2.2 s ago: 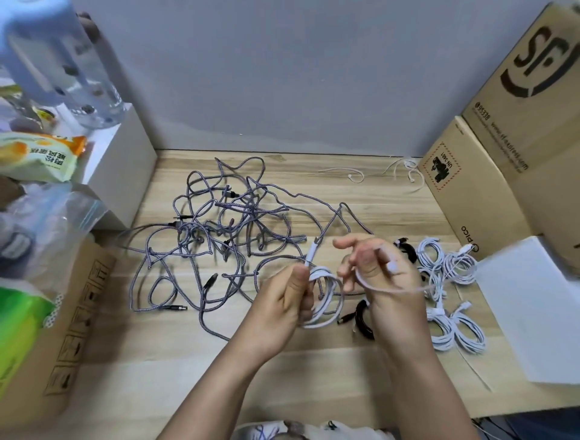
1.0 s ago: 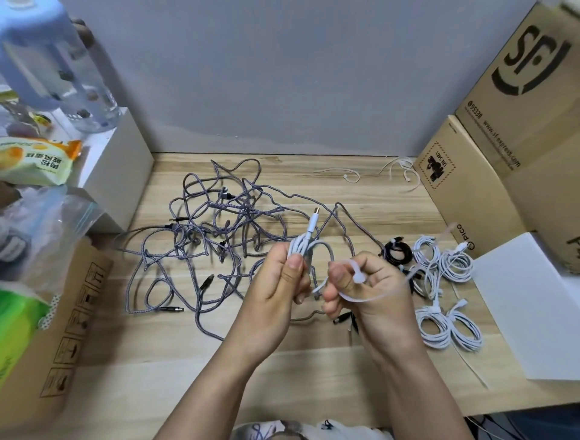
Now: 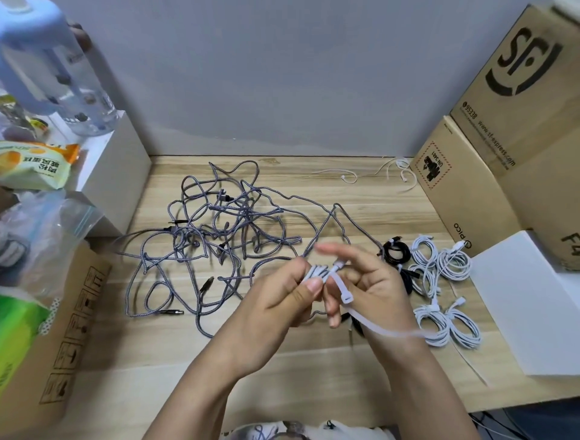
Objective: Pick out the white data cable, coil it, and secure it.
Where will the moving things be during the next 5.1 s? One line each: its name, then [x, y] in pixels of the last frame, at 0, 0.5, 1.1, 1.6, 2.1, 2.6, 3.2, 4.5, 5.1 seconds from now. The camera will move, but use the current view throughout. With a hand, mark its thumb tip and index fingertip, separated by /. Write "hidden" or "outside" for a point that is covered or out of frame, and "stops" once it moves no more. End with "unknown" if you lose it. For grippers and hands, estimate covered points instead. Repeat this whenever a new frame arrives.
white data cable: [322, 272] [317, 277] [301, 249] [325, 266] [317, 255] [316, 271] [304, 255] stops
translucent white cable tie: [361, 318] [351, 314] [359, 327] [304, 273] [302, 246] [317, 241] [320, 258] [312, 263] [312, 263]
left hand: [321, 278]/[313, 301] [319, 279]/[308, 284] [304, 253]/[303, 241] [330, 273]/[330, 262] [315, 258]/[328, 242] [323, 265]/[337, 262] [295, 248]/[312, 240] [300, 253]/[312, 239] [303, 260]/[317, 245]
right hand: [321, 278]/[311, 246] [313, 281]/[310, 270] [318, 270]/[334, 275] [304, 275]/[322, 279] [316, 280]/[310, 277] [338, 255]/[319, 279] [335, 262]/[349, 303] [324, 267]/[339, 303] [321, 265]/[340, 305]

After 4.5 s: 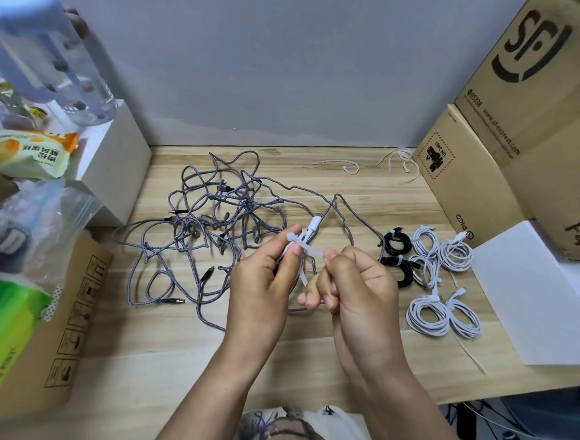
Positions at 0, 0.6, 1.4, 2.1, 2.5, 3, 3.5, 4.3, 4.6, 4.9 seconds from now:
white data cable: [302, 243] [304, 243] [304, 261] [319, 272] [304, 257] [304, 250] [305, 241] [323, 272] [326, 272] [317, 244]
translucent white cable tie: [310, 249] [310, 250] [299, 243] [316, 258] [308, 253] [296, 239] [291, 261] [366, 226] [378, 236] [349, 248]
left hand: [298, 241]/[310, 226] [301, 247]/[315, 232] [320, 265]/[329, 267] [314, 275]/[327, 290] [301, 267]/[299, 266] [343, 279]/[343, 275] [323, 276]/[309, 273] [338, 249]/[317, 270] [342, 244]/[327, 287] [325, 230]/[324, 274]
right hand: [322, 253]/[336, 289] [319, 252]/[337, 291] [310, 249]/[321, 283] [312, 232]/[309, 251] [309, 244]/[305, 266] [289, 244]/[295, 269] [284, 264]/[296, 290] [363, 230]/[347, 249] [378, 240]/[361, 266] [362, 254]/[347, 277]

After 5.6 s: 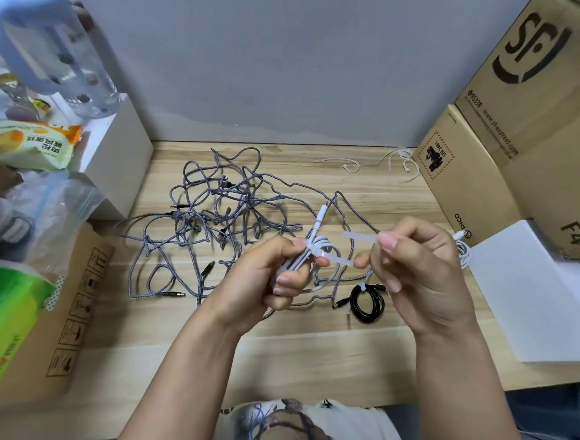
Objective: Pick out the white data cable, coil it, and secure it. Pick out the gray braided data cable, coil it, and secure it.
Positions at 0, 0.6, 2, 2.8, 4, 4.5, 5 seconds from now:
white data cable: [310, 252] [321, 259] [298, 288] hidden [383, 302] stops
translucent white cable tie: [344, 259] [338, 268] [296, 286] [261, 277] [376, 282] [371, 273] [371, 273]
gray braided data cable: [227, 221] [227, 221] [227, 221] [227, 221] [238, 218] [246, 221] [242, 226]
left hand: [304, 251]/[326, 269] [317, 266]/[339, 279] [321, 293]/[319, 302] [312, 309]/[303, 313] [268, 288]/[275, 264] [274, 263]/[296, 264] [188, 246]/[197, 236]
right hand: [378, 241]/[395, 260] [362, 256]/[378, 273] [306, 267]/[306, 277] [279, 273]/[275, 272] [393, 300]/[392, 292] [322, 267]/[339, 234] [321, 228]/[333, 220]

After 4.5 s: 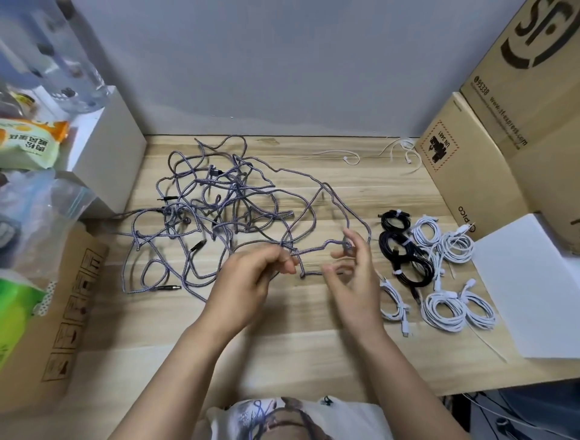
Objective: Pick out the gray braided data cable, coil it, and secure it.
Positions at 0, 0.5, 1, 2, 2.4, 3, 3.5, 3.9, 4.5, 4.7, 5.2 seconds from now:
gray braided data cable: [240, 222] [238, 226] [237, 226] [239, 234] [247, 236] [243, 240] [245, 240] [243, 240] [249, 230] [244, 231] [251, 236]
left hand: [271, 264]/[294, 266] [183, 245]/[192, 236] [166, 281]/[171, 281] [279, 281]/[284, 272] [189, 216]/[188, 215] [204, 209]/[198, 193] [235, 205]/[228, 195] [210, 193]/[220, 188] [220, 271]/[213, 283] [188, 218]/[214, 233] [196, 207]/[207, 203]
right hand: [321, 266]/[338, 232] [319, 226]/[333, 218] [316, 250]/[326, 240] [318, 216]/[304, 231] [328, 255]/[347, 275] [298, 267]/[305, 257] [262, 262]/[243, 264] [261, 282]/[251, 289] [299, 230]/[307, 267] [305, 225]/[317, 265] [297, 250]/[315, 263]

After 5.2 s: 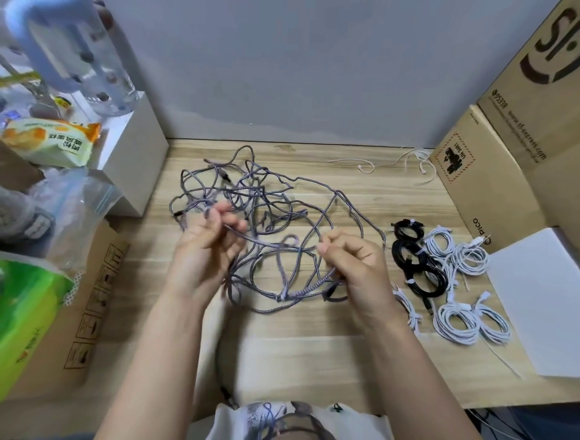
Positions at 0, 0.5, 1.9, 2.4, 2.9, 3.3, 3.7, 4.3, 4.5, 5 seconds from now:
gray braided data cable: [270, 238] [271, 241] [264, 246] [268, 246] [273, 250] [272, 234] [268, 241] [270, 254] [281, 251] [292, 228]
left hand: [218, 207]/[230, 204] [288, 258]/[298, 262] [252, 249]/[236, 219] [256, 244]/[236, 201] [274, 242]/[288, 228] [181, 137]/[212, 163] [197, 204]/[166, 199] [229, 194]/[252, 195] [231, 186]/[239, 186] [310, 216]/[326, 216]
right hand: [316, 253]/[333, 265] [268, 275]/[266, 271] [260, 281]/[270, 309] [259, 289]/[267, 317] [253, 306]/[273, 330] [261, 303]/[281, 328] [258, 285]/[276, 311] [280, 286]/[318, 306] [305, 285]/[332, 316] [275, 231]/[284, 232]

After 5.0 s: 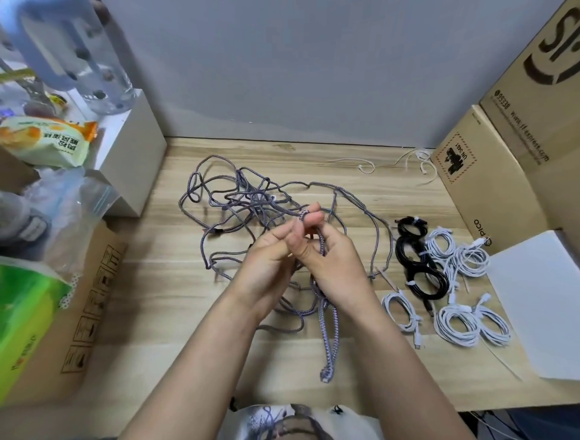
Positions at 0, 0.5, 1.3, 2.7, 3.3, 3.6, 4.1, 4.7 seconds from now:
gray braided data cable: [295, 231] [314, 238] [313, 228] [323, 248] [365, 239] [339, 240] [328, 243] [348, 251]
left hand: [313, 220]/[328, 220] [304, 219]/[324, 234] [304, 206]/[330, 206] [319, 235]/[336, 224] [243, 208]/[242, 206] [246, 190]/[268, 179] [289, 206]/[333, 206] [250, 206]/[261, 203]
right hand: [277, 235]/[286, 235] [312, 251]/[323, 265] [301, 232]/[302, 209] [296, 236]/[299, 254] [371, 234]/[379, 258] [327, 222]/[345, 243] [298, 240]/[307, 258] [322, 237]/[333, 247]

